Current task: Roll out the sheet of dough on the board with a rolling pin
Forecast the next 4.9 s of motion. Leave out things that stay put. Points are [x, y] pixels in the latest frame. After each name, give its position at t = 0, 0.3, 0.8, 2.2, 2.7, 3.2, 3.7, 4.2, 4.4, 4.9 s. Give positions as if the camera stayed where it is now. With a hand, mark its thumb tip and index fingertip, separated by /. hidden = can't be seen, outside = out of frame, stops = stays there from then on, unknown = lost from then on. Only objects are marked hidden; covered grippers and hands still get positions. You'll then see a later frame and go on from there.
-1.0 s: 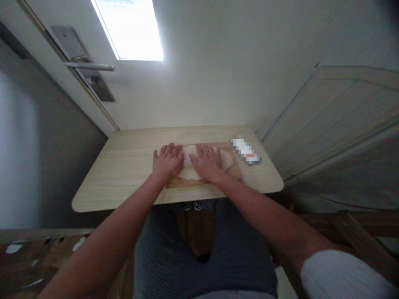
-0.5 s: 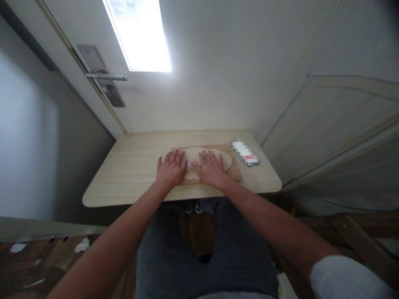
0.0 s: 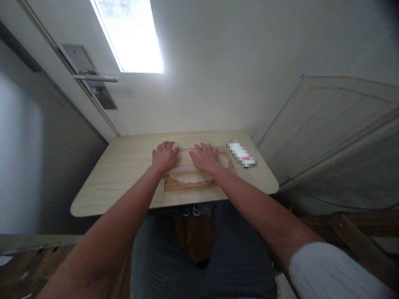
wooden rolling pin: [187, 169] [187, 169] [187, 171] [187, 177] [187, 179] [187, 181] [187, 184] [187, 180] [187, 177] [187, 170]
left hand: [178, 149]/[175, 143] [182, 151]/[178, 145] [183, 154]/[180, 148] [183, 163]/[180, 155] [183, 167]/[181, 158] [182, 170]/[180, 161] [182, 175]/[179, 166] [182, 168]/[181, 160] [183, 164]/[180, 156] [181, 150]/[179, 145]
right hand: [190, 152]/[195, 146] [190, 153]/[196, 146] [190, 155]/[196, 147] [191, 166]/[195, 156] [192, 171]/[195, 161] unknown

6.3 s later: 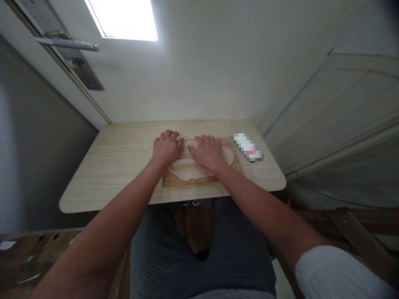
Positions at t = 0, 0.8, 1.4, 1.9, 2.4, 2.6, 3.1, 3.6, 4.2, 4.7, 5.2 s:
wooden rolling pin: [187, 162] [187, 161] [187, 176] [187, 175] [186, 162] [187, 160] [185, 156] [184, 152] [184, 147] stops
left hand: [182, 140]/[179, 137] [183, 152]/[180, 146] [183, 167]/[184, 160] [182, 163]/[180, 152] [180, 155]/[177, 148] [180, 156]/[176, 147] [178, 145]/[176, 141] [175, 140]/[173, 139] [174, 139]/[172, 141] [174, 133]/[173, 137] unknown
right hand: [190, 146]/[197, 138] [191, 156]/[196, 146] [190, 171]/[195, 158] [190, 169]/[194, 159] [187, 153]/[193, 143] [186, 149]/[193, 140] [186, 137]/[196, 138] [186, 129]/[192, 134] [185, 139]/[194, 140] [184, 134]/[194, 136] [185, 135]/[194, 135]

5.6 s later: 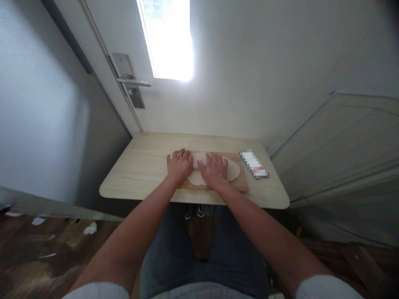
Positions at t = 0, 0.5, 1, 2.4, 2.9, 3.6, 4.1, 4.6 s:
wooden rolling pin: [196, 165] [199, 173] [198, 160] [215, 166] [219, 167] [211, 163] [204, 168] [207, 175]
left hand: [191, 156]/[190, 154] [190, 171]/[188, 161] [194, 145]/[193, 142] [195, 173]/[194, 159] [198, 188]/[198, 174] [197, 189]/[196, 178] [186, 184]/[185, 172] [180, 172]/[181, 163]
right hand: [200, 161]/[207, 156] [201, 181]/[207, 167] [200, 150]/[205, 143] [222, 176]/[224, 174] [224, 176]/[228, 175] [213, 169]/[218, 169] [214, 176]/[217, 173] [217, 179]/[217, 174]

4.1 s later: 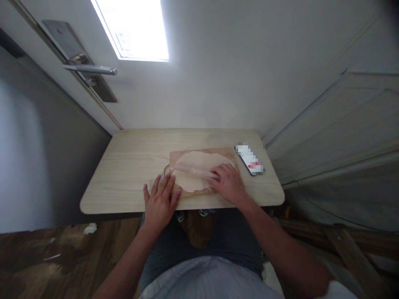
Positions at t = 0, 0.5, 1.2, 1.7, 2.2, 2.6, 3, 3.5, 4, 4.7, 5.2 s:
wooden rolling pin: [196, 171] [200, 179] [200, 178] [198, 171] [227, 164] [232, 163] [232, 164] [233, 164] [235, 163] [241, 161] [241, 161]
sheet of dough: [201, 171] [199, 172] [202, 178] [203, 178] [201, 176] [199, 174] [198, 175] [198, 173] [201, 151] [198, 177] [199, 175]
wooden cutting board: [203, 172] [203, 174] [203, 182] [203, 182] [203, 180] [200, 178] stops
left hand: [178, 192]/[176, 177] [169, 178]/[171, 167] [183, 171]/[183, 164] [189, 170]/[188, 160] [223, 214]/[221, 197] [227, 201]/[225, 196] [228, 200]/[229, 195] [223, 192]/[224, 188] [205, 153]/[208, 140] [181, 157]/[179, 152] [180, 152]/[180, 145]
right hand: [208, 179]/[211, 175] [211, 182]/[211, 176] [207, 182]/[207, 176] [203, 171]/[205, 160] [228, 169]/[231, 166] [232, 168]/[234, 166] [233, 168]/[234, 164] [236, 172]/[231, 167] [204, 163]/[199, 154] [215, 172]/[211, 169] [224, 179]/[224, 170]

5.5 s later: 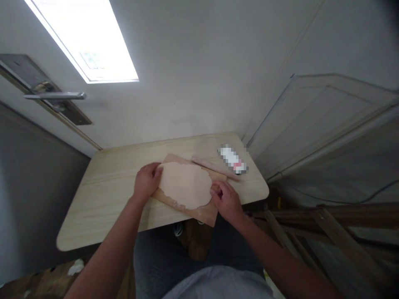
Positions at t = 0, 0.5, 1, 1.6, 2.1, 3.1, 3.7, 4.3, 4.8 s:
wooden rolling pin: [215, 168] [215, 168] [215, 168] [215, 168] [215, 166] [195, 169] [194, 161] [195, 167] [201, 184]
sheet of dough: [185, 184] [174, 184] [176, 187] [181, 186] [177, 185] stops
wooden cutting board: [187, 187] [179, 187] stops
left hand: [161, 167]/[162, 165] [144, 183]/[144, 180] [149, 180]/[148, 178] [163, 188]/[159, 176] [164, 190]/[158, 178] [188, 164]/[188, 157] [188, 150]/[186, 149] [189, 157]/[187, 154] [193, 185]/[190, 174]
right hand: [213, 191]/[212, 186] [196, 174]/[198, 170] [179, 171]/[178, 164] [203, 180]/[203, 169] [218, 172]/[218, 166] [204, 167]/[206, 160] [203, 155]/[204, 149] [204, 161]/[205, 154] [207, 188]/[209, 174]

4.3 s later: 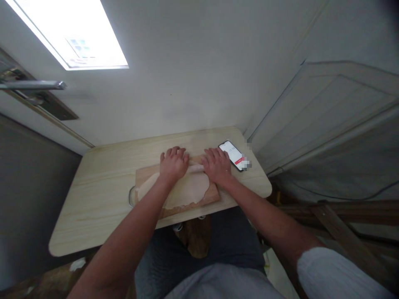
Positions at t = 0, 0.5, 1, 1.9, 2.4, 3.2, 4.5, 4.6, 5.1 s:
wooden rolling pin: [196, 169] [200, 183] [199, 191] [204, 183] [205, 179] [210, 175] [203, 182] [204, 179] [203, 175]
left hand: [188, 155]/[186, 151] [193, 185]/[190, 173] [186, 190]/[187, 180] [198, 162]/[199, 154] [202, 157]/[198, 158] [206, 149]/[201, 151] [188, 174]/[186, 172] [191, 172]/[188, 169] [193, 161]/[190, 151]
right hand: [204, 158]/[205, 151] [208, 188]/[210, 173] [207, 199]/[210, 194] [207, 187]/[212, 175] [207, 184]/[214, 178] [214, 175]/[220, 181] [223, 187]/[215, 182] [224, 180]/[217, 177] [206, 157]/[211, 156]

